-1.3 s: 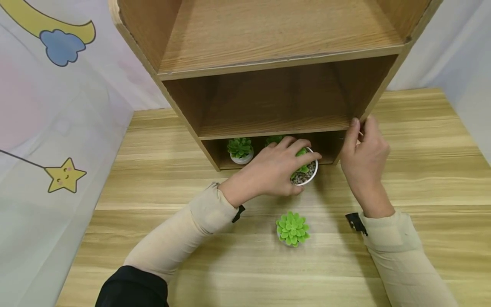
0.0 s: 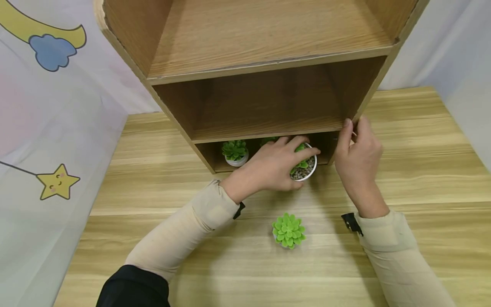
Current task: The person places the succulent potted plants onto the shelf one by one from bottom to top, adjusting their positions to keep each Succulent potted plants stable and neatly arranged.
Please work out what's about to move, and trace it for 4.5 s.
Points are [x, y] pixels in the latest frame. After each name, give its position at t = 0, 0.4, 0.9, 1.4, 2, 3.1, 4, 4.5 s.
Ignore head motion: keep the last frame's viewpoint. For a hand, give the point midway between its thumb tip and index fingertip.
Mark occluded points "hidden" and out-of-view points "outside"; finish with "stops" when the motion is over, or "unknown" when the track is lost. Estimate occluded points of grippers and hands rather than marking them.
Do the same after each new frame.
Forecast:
succulent in large white pot with pebbles: [302, 163] [304, 162] [305, 160] [308, 158] [311, 156] [314, 152] stops
left hand: [307, 167] [308, 166] [309, 165] [311, 162] [314, 160] [318, 157] stops

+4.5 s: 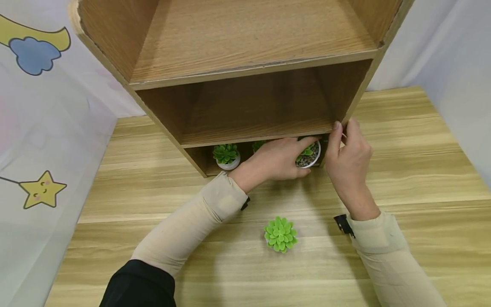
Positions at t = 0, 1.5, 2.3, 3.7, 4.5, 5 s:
left hand: [307, 156] [312, 143] [312, 140] stops

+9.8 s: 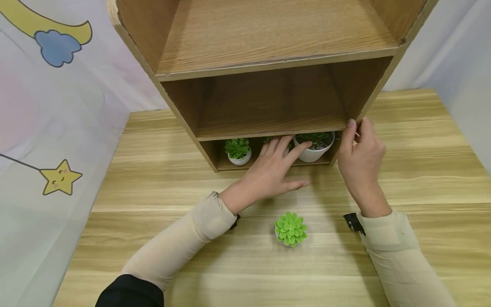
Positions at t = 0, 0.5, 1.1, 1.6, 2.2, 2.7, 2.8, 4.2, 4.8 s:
left hand: [304, 164] [300, 168] [302, 174] [303, 178] [306, 183] [308, 191] [308, 192] unknown

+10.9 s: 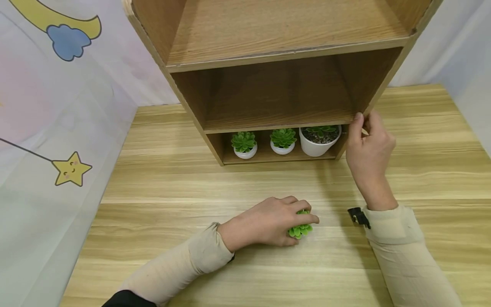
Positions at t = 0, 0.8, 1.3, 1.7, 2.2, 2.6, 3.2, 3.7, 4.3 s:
small bright green succulent in white pot: [298, 224] [297, 224] [298, 222] [296, 219] [293, 215] [292, 213] [291, 210] [288, 206] [281, 202]
left hand: [302, 231] [301, 230] [302, 229] [300, 225] [297, 220] [296, 218] [295, 216] [293, 212] [287, 206]

